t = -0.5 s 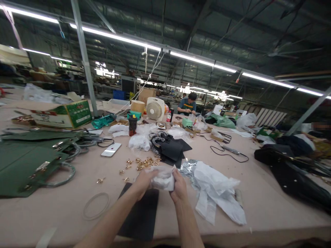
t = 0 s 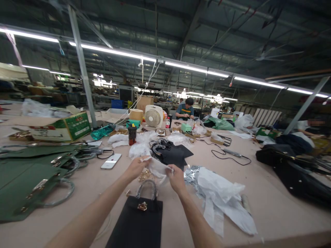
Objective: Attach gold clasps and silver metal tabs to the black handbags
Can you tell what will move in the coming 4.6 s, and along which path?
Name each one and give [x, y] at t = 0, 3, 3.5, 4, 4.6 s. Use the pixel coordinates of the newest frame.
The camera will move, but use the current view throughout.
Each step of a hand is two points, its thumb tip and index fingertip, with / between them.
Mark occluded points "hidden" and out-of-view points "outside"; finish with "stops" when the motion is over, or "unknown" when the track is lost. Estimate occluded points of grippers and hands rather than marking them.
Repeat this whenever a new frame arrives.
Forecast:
white wrapping bag: [157, 169] [153, 207] [153, 207] [159, 217] [151, 223]
bunch of white wrapping sheets: [222, 197] [222, 197] [232, 192] [228, 182] [185, 187]
right hand: [168, 170]/[165, 169] [204, 205]/[216, 184] [234, 200]/[237, 194] [229, 199]/[232, 193] [193, 199]/[192, 190]

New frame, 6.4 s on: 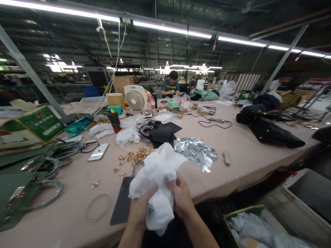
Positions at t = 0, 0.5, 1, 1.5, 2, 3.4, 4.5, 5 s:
white wrapping bag: [154, 193] [160, 178] [162, 179] [160, 176] [172, 169] [174, 171] hidden [187, 185]
bunch of white wrapping sheets: [160, 172] [166, 160] [167, 162] [165, 160] [176, 157] [179, 162] hidden [190, 186]
left hand: [157, 184]/[150, 176] [164, 171]/[161, 165] [167, 173]/[163, 167] [163, 169]/[156, 165] [172, 164]/[165, 160] [171, 168]/[165, 164] unknown
right hand: [167, 177]/[165, 171] [176, 172]/[174, 171] [175, 172]/[170, 168] [173, 180]/[174, 180] [191, 168]/[188, 168] [195, 172]/[201, 152] unknown

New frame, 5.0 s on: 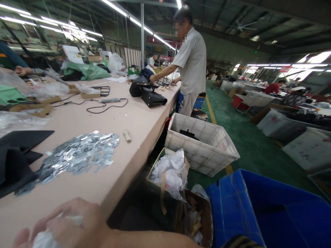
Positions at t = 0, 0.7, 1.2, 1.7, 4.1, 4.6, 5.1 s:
white wrapping bag: [54, 233] [170, 205] [183, 186] [171, 183] hidden hidden hidden
bunch of white wrapping sheets: [56, 231] [171, 203] [183, 186] [171, 183] hidden hidden hidden
right hand: [29, 246]/[58, 201] [166, 193]/[168, 190] [186, 187]/[184, 175] [175, 187]/[174, 174] unknown

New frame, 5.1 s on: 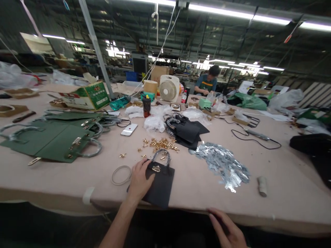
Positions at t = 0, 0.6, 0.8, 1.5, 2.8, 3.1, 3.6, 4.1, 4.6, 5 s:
black handbag panel with handle: [157, 184] [166, 190] [176, 195] [176, 193] [180, 179] [181, 179] stops
left hand: [152, 172]/[152, 162] [153, 168]/[154, 169] [163, 171]/[163, 171] [168, 170]/[167, 171] [162, 164]/[166, 161] stops
right hand: [204, 213]/[201, 205] [177, 172]/[176, 171] [189, 174]/[188, 172] [163, 158]/[159, 159] [171, 171]/[169, 168] [175, 169]/[171, 166] [174, 168]/[173, 166] [173, 168]/[173, 164] [172, 170]/[171, 164] [171, 171]/[168, 165]

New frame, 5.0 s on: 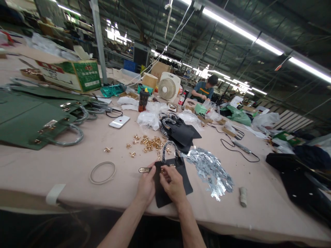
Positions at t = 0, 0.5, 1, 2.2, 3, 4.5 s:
black handbag panel with handle: [172, 182] [173, 182] [172, 182] [166, 202] [166, 194] [168, 196]
small gold clasp: [162, 170] [164, 169] [163, 167] [158, 178] [156, 174] hidden
small gold clasp: hidden hidden hidden [162, 154] [177, 149] hidden
left hand: [156, 166]/[158, 161] [157, 166]/[158, 162] [157, 166]/[158, 162] [155, 172]/[156, 168] [154, 171]/[152, 165] [195, 162]/[190, 169]
right hand: [163, 175]/[160, 168] [163, 174]/[162, 168] [163, 169]/[163, 168] [165, 156]/[162, 156] [179, 151]/[177, 150] [181, 181]/[178, 180]

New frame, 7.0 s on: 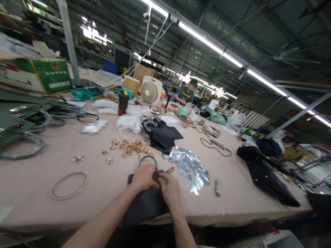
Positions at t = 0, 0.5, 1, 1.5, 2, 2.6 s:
black handbag panel with handle: [146, 198] [150, 208] [158, 202] [155, 211] [153, 206] [150, 201]
small gold clasp: [159, 177] [167, 181] hidden hidden hidden hidden
left hand: [158, 185]/[154, 173] [165, 181]/[160, 177] [172, 148]/[173, 158] [167, 164]/[166, 158] unknown
right hand: [161, 180]/[159, 175] [169, 184]/[183, 171] [189, 239]/[210, 206] [193, 197]/[175, 188] [181, 184]/[185, 171] [168, 185]/[173, 177]

